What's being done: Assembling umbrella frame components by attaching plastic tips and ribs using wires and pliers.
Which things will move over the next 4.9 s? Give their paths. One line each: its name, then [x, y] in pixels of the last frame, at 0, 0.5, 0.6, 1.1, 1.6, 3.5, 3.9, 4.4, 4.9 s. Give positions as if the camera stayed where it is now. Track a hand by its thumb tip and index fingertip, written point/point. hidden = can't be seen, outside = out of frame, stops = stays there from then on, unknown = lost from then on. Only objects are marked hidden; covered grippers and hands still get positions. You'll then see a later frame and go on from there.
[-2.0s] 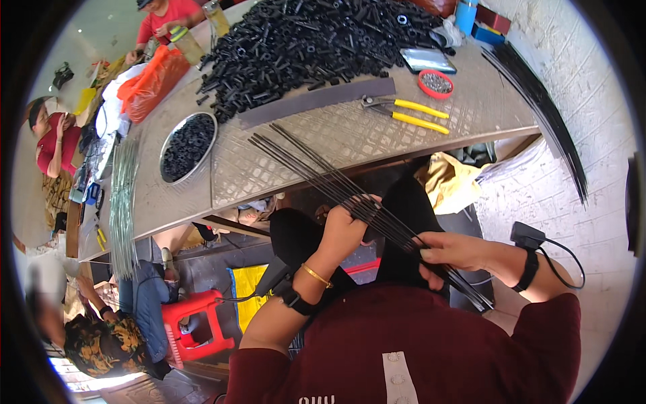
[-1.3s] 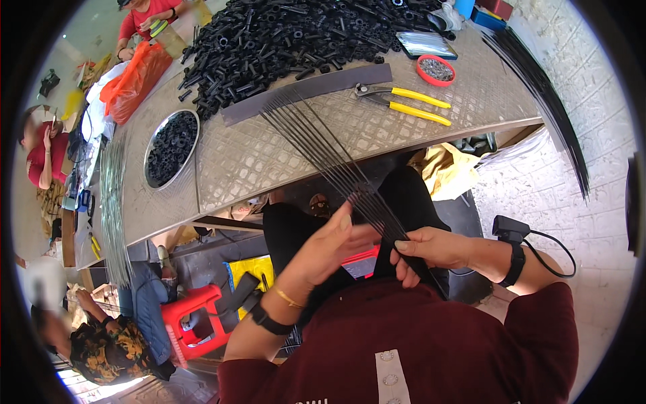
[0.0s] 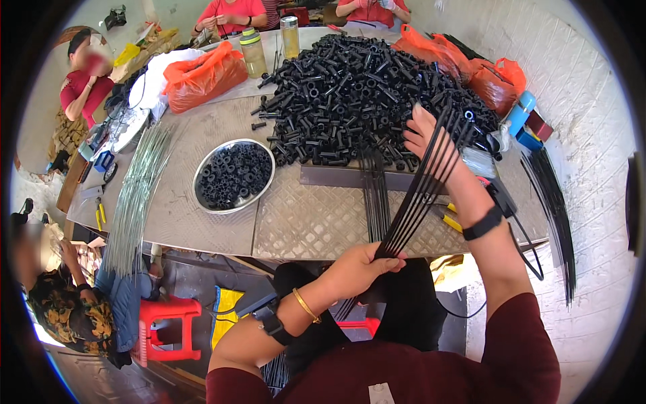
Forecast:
bundle of black umbrella ribs: [392, 242] [398, 239] [401, 240] [398, 239] [378, 241] [380, 221] [409, 217] [441, 215] [412, 220]
left hand: [397, 263]/[403, 260] [400, 264]/[406, 258] [399, 267]/[406, 260] [393, 264]/[397, 252] [374, 260]/[383, 226] [404, 301]/[440, 266] [425, 303]/[435, 263] [424, 263]/[423, 254] [414, 231]/[418, 201]
right hand: [424, 111]/[414, 112] [414, 202]/[395, 196] [422, 215]/[398, 207] [413, 220]/[399, 217] [399, 286]/[381, 282] [390, 143]/[376, 135] [474, 157]/[474, 153] [474, 165]/[474, 164] [484, 190]/[479, 177]

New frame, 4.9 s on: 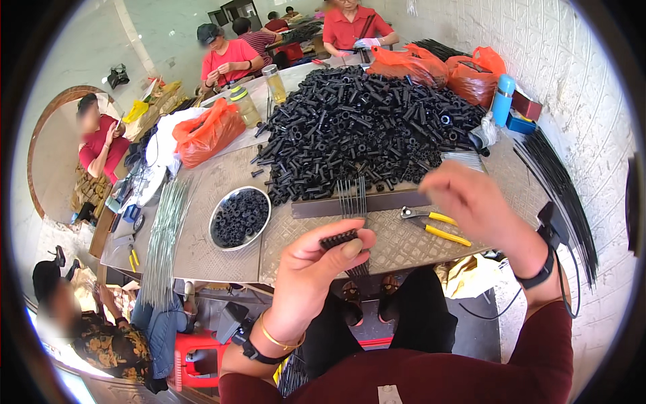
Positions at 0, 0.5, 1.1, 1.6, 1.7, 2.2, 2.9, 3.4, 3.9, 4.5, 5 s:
bundle of black umbrella ribs: [351, 237] [355, 249] [354, 258] [353, 263] [353, 264] [355, 262] [352, 263] [358, 248] [361, 234] [361, 257] [362, 258]
thin silver wire: hidden [383, 259] [381, 281] [377, 285] [377, 286] [373, 290] [345, 265] [341, 250] [334, 288] [325, 320] [329, 302]
left hand: [352, 246]/[358, 220] [366, 272]/[375, 247] [374, 287]/[385, 261] [370, 292]/[383, 269] [370, 295]/[383, 272] [377, 297]/[390, 273] [325, 268]/[366, 237] [318, 284]/[342, 218] [371, 281]/[371, 244] [373, 285]/[368, 241] [373, 284]/[370, 239]
right hand: [434, 197]/[424, 187] [403, 265]/[399, 257] [399, 290]/[388, 279] [407, 292]/[395, 290] [398, 299]/[387, 292] [382, 297]/[379, 268] [390, 276]/[394, 255] [351, 282]/[343, 266] [356, 293]/[349, 282] [467, 168]/[467, 166] [474, 159]/[475, 156]

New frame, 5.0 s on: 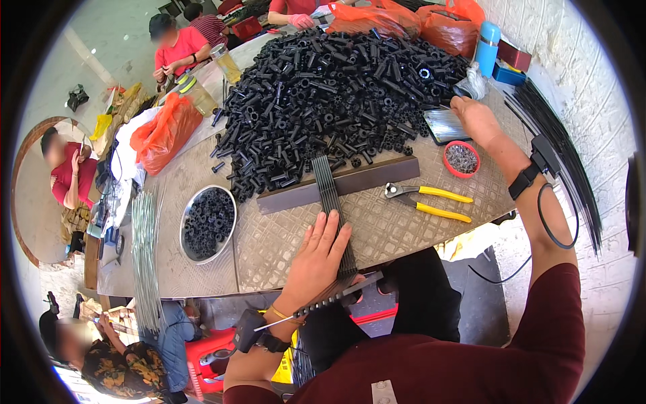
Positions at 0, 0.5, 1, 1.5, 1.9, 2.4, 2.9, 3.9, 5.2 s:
bundle of black umbrella ribs: [343, 250] [341, 248] [339, 247] [345, 255] [343, 248] [344, 250] [342, 248] [340, 252] [350, 291]
thin silver wire: [315, 306] [314, 296] [324, 259] [339, 317] [346, 283] [334, 292] [340, 311] [304, 326] outside
thin silver wire: hidden hidden hidden [331, 155] [321, 156] [318, 156] [328, 154] [315, 157] [319, 181]
left hand: [361, 277]/[348, 227] [357, 277]/[347, 227] [359, 277]/[347, 227] [357, 274]/[346, 227] [359, 276]/[348, 226] [360, 275]/[349, 227] [358, 274]/[347, 228] [356, 277]/[347, 229] [358, 297]/[354, 257]
right hand: [457, 114]/[458, 111] [448, 114]/[449, 112] [365, 161]/[358, 159] [348, 155]/[338, 153] [342, 151]/[331, 150] [328, 150]/[326, 146] [347, 149]/[347, 143] [452, 130]/[451, 125] [361, 169]/[352, 166]

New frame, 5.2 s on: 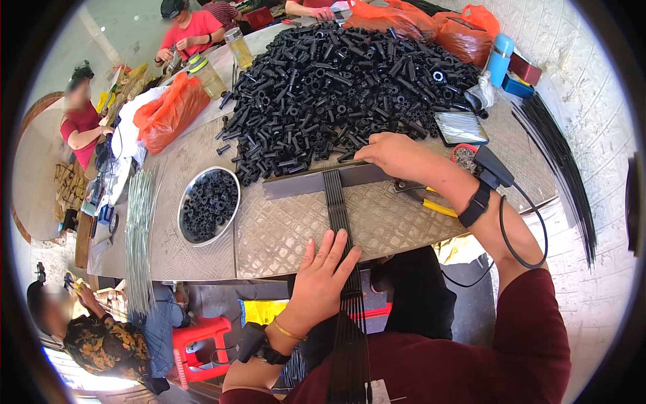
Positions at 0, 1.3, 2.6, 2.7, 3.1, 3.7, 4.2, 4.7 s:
bundle of black umbrella ribs: [350, 283] [350, 282] [351, 284] [352, 273] [345, 247] [457, 329] [304, 345] [348, 291]
thin silver wire: [368, 401] hidden [365, 387] [371, 374] [352, 320] hidden hidden hidden
thin silver wire: [328, 170] [324, 170] [322, 167] [322, 163] [314, 166] hidden hidden hidden
thin silver wire: [351, 164] [341, 165] [323, 172] [322, 167] [314, 171] hidden hidden hidden
left hand: [357, 290]/[357, 249] [345, 285]/[357, 249] [343, 282]/[354, 244] [354, 273]/[354, 240] [327, 242]/[347, 208] [338, 252]/[338, 230] [235, 349]/[236, 348] [321, 380]/[309, 356]
right hand: [370, 162]/[360, 159] [357, 161]/[350, 161] [388, 288]/[349, 250] [379, 344]/[333, 308] [349, 306]/[345, 297] unknown

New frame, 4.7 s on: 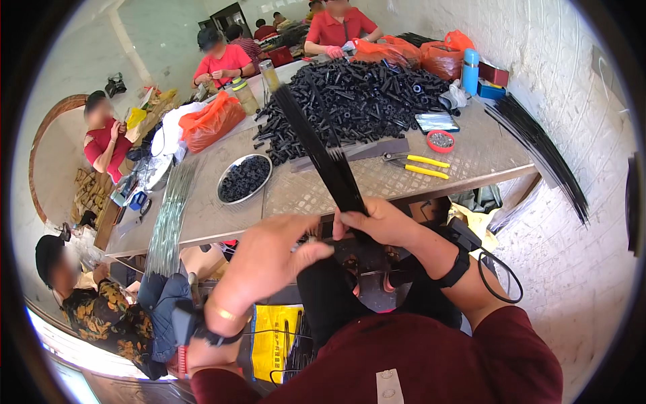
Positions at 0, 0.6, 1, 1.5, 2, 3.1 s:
bundle of black umbrella ribs: [343, 192] [393, 237] [398, 237] [382, 244] [367, 244] [395, 250]
thin silver wire: hidden [395, 228] [392, 227] [372, 213] [360, 214] [393, 229]
thin silver wire: hidden [397, 231] [385, 225] [373, 218] [364, 218] [394, 233]
left hand: [320, 262]/[312, 241] [401, 236]/[411, 240] [399, 231]/[409, 239] [380, 214]/[386, 220] [371, 220]/[374, 220] [327, 99]/[324, 100]
right hand: [340, 217]/[337, 223] [414, 206]/[395, 190] [425, 221]/[423, 222] [392, 213]/[393, 208] [384, 206]/[385, 208] [388, 246]/[378, 254]

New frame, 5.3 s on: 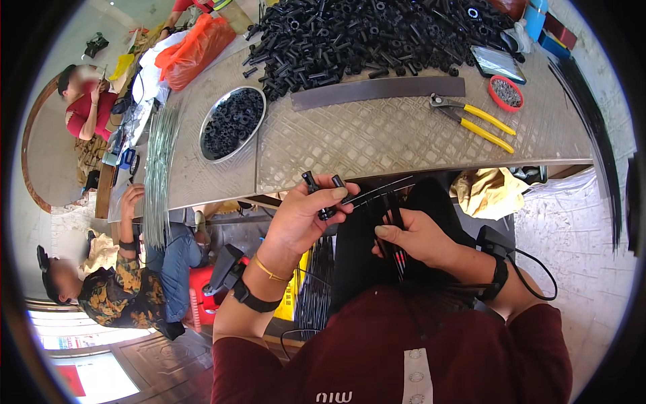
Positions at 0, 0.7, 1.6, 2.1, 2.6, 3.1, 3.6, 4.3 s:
thin silver wire: [380, 188] [385, 188] [382, 197] [387, 194] [394, 195] [397, 191] [389, 191] [386, 193]
thin silver wire: [384, 193] [388, 192] [388, 198] [390, 197] [397, 198] [399, 196] [392, 196] [388, 198]
black plastic tube runner: [339, 186] [358, 191] [357, 196] [360, 196] [367, 197] [376, 195] [367, 190] [366, 197]
black plastic flanged runner: [317, 195] [330, 203] [321, 200] [326, 196] [334, 200] [325, 171] [349, 150] [352, 167]
left hand: [338, 189]/[333, 181] [350, 196]/[352, 189] [360, 217]/[361, 185] [362, 217]/[360, 191] [368, 218]/[364, 197] [329, 184]/[346, 164] [362, 169]/[366, 146] [363, 190]/[365, 169]
right hand: [378, 230]/[380, 235] [379, 226]/[382, 234] [379, 231]/[375, 237] [381, 227]/[375, 232] [387, 222]/[368, 206] [391, 220]/[374, 200] [385, 218]/[368, 203] [383, 221]/[367, 206]

